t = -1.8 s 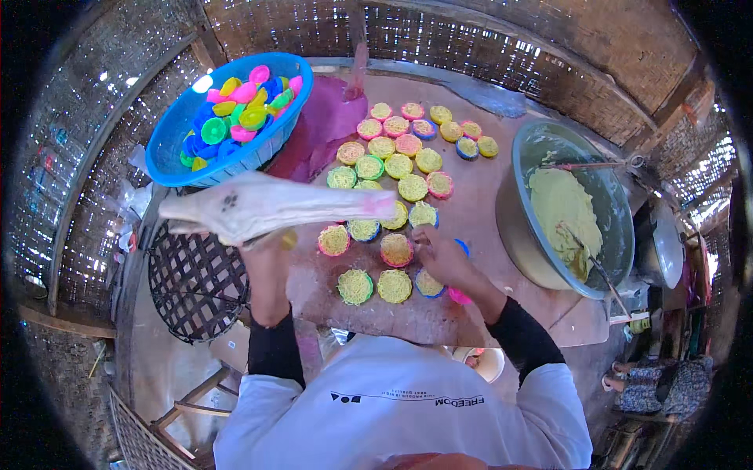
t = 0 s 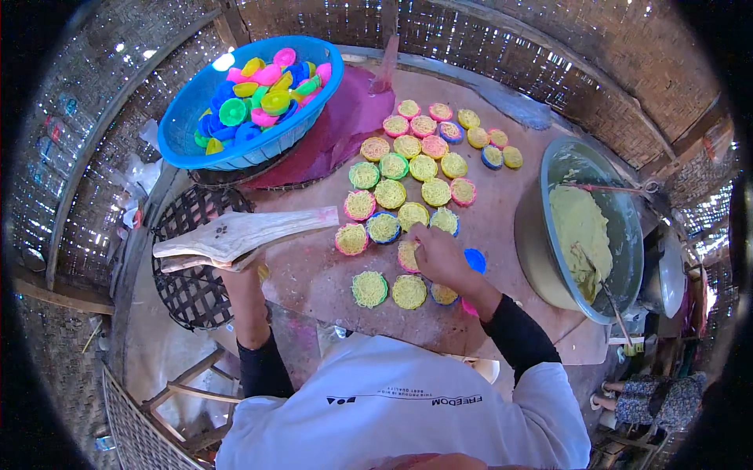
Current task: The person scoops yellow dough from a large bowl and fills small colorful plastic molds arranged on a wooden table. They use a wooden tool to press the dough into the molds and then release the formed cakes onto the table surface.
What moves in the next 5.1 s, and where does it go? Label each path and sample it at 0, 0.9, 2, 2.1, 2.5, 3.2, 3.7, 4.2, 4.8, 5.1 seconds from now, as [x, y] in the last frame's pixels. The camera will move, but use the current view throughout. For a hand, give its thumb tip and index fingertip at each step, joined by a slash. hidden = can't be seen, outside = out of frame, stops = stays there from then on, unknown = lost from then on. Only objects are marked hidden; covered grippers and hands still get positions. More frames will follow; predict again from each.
wooden press handle with white plunger: [232, 234] [230, 236] [231, 232] [233, 232] [228, 236] [232, 231] [226, 237] [226, 233] [239, 219] [246, 216]
wooden press handle with dough barrel: [227, 261] [226, 264] [227, 259] [228, 260] [224, 264] [227, 260] [219, 266] [217, 263] [228, 250] [233, 245]
pink mold filled with dough: [409, 255] [409, 255] [409, 255] [409, 255] [409, 255] [414, 257] [476, 177] [477, 170] stops
left hand: [261, 250]/[231, 229] [259, 250]/[238, 233] [260, 246]/[237, 227] [261, 246]/[237, 228] [256, 251]/[235, 233] [259, 245]/[241, 230] [253, 245]/[226, 224] [248, 245]/[218, 224] [269, 241]/[241, 217] [275, 237]/[246, 216]
right hand: [421, 249]/[417, 237] [415, 246]/[406, 236] [433, 255]/[417, 232] [428, 254]/[411, 232] [444, 258]/[430, 235] [425, 274]/[403, 237] [472, 194]/[486, 158] [476, 171]/[498, 153] [477, 275]/[483, 263] [445, 307]/[439, 267]

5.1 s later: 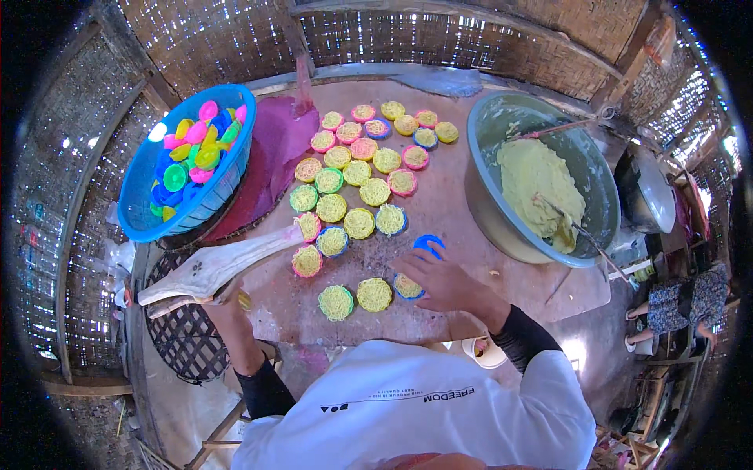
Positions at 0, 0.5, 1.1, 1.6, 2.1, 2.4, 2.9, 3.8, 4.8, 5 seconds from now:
wooden press handle with white plunger: [208, 269] [197, 292] [203, 284] [199, 289] [194, 301] [198, 304] [197, 300] [190, 309] [486, 277] [552, 222]
wooden press handle with dough barrel: [205, 298] [197, 320] [204, 313] [199, 319] [196, 329] [201, 331] [203, 328] [192, 334] [395, 244] [476, 263]
blue mold filled with dough: [408, 284] [437, 179] [431, 176] stops
yellow mold filled with dough: [374, 295] [374, 295] [374, 297] [386, 173] [399, 135] [390, 137] [397, 138] stops
green mold filled with dough: [337, 302] [337, 302] [337, 302] [337, 302] [337, 302] [337, 302] [335, 307] [280, 218] stops
left hand: [238, 281]/[209, 269] [222, 297]/[200, 287] [228, 289]/[205, 280] [224, 292]/[195, 282] [221, 306]/[197, 297] [223, 304]/[196, 295] [225, 303]/[201, 296] [210, 310]/[189, 301] [476, 261]/[496, 228] [496, 221]/[517, 193]
right hand: [418, 299]/[397, 262] [432, 187]/[441, 157] [389, 315]/[361, 278] [394, 194]/[390, 150] [399, 147]/[395, 113] [391, 143]/[386, 114] [356, 317]/[312, 303] [374, 215]/[362, 190] [582, 174]/[573, 179] [581, 126]/[573, 121]

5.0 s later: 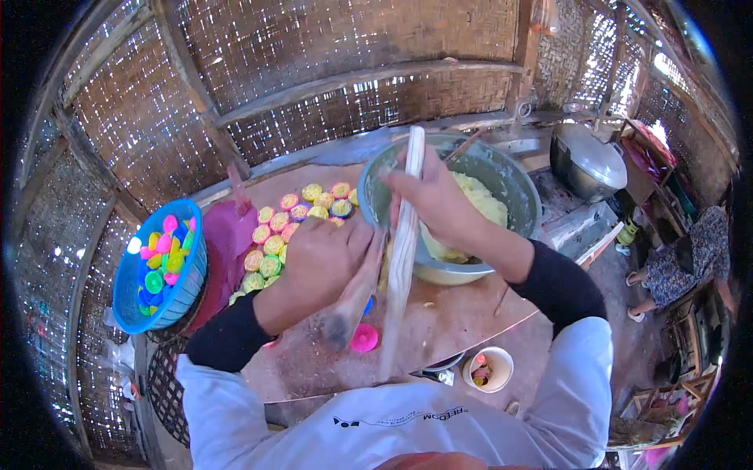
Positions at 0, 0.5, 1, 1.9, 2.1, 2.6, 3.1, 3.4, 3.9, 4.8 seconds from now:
wooden press handle with white plunger: [402, 247] [561, 263] [529, 222] [243, 229] [244, 247] [277, 229] [247, 226] [275, 219] [257, 214] [277, 212]
wooden press handle with dough barrel: [355, 300] [336, 287] [365, 304] [214, 303] [242, 299] [312, 256] [280, 239] [293, 239] [263, 234] [268, 235]
long metal dough spatula: hidden hidden hidden [489, 228] [484, 205] [382, 243] [373, 257] [294, 215] [329, 264] [291, 224]
left hand: [364, 263]/[371, 235] [357, 315]/[358, 274] [379, 295]/[384, 268] [225, 250]/[198, 260] [230, 280]/[224, 268] [324, 245]/[294, 236] [297, 240]/[276, 225] [290, 234]/[279, 223] [286, 236]/[256, 221] [253, 233]/[255, 216]
right hand: [392, 160]/[395, 156] [620, 202]/[630, 178] [597, 182]/[607, 181] [514, 239]/[517, 236] [523, 215]/[519, 213] [431, 245]/[415, 228] [435, 279]/[415, 252] [339, 279]/[330, 241] [382, 316]/[366, 289] [346, 287]/[330, 252]

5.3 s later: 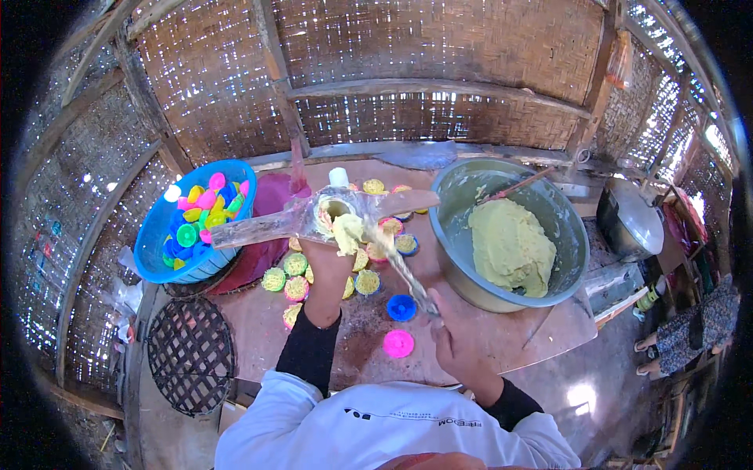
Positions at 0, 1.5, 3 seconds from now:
wooden press handle with dough barrel: [334, 215] [372, 211] [354, 221]
long metal dough spatula: [397, 261] [408, 249] [485, 243]
left hand: [339, 224]/[327, 205] [379, 205]/[356, 196] [363, 201]/[352, 190]
right hand: [430, 323]/[427, 293] [442, 300]/[436, 285] [531, 273]/[525, 268]

